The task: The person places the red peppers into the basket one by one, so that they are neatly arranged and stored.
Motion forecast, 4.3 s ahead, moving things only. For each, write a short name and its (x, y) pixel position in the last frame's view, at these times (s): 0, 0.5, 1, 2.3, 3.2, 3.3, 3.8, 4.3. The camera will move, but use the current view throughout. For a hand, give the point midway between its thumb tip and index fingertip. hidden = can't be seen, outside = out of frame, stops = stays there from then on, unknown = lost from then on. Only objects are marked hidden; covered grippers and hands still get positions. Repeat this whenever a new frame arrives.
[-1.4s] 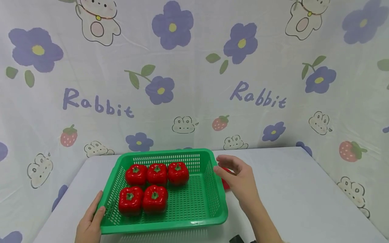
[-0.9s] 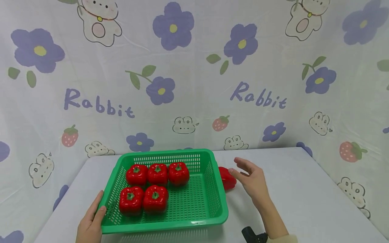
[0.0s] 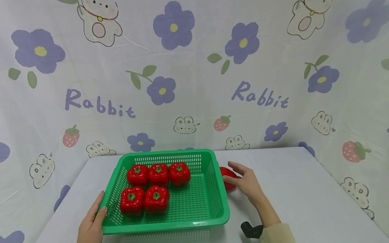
red bell pepper: (227, 179) (228, 179) (232, 178) (230, 170) (202, 183) (199, 185) (191, 189) (185, 190)
right hand: (226, 165) (224, 169) (230, 168) (235, 160) (209, 171) (206, 173) (197, 179) (192, 180)

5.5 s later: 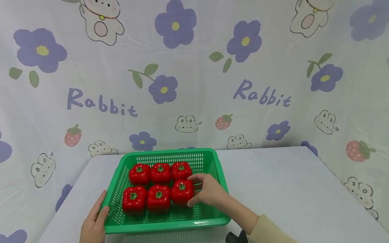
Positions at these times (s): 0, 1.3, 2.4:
right hand: (191, 184) (192, 184) (206, 175)

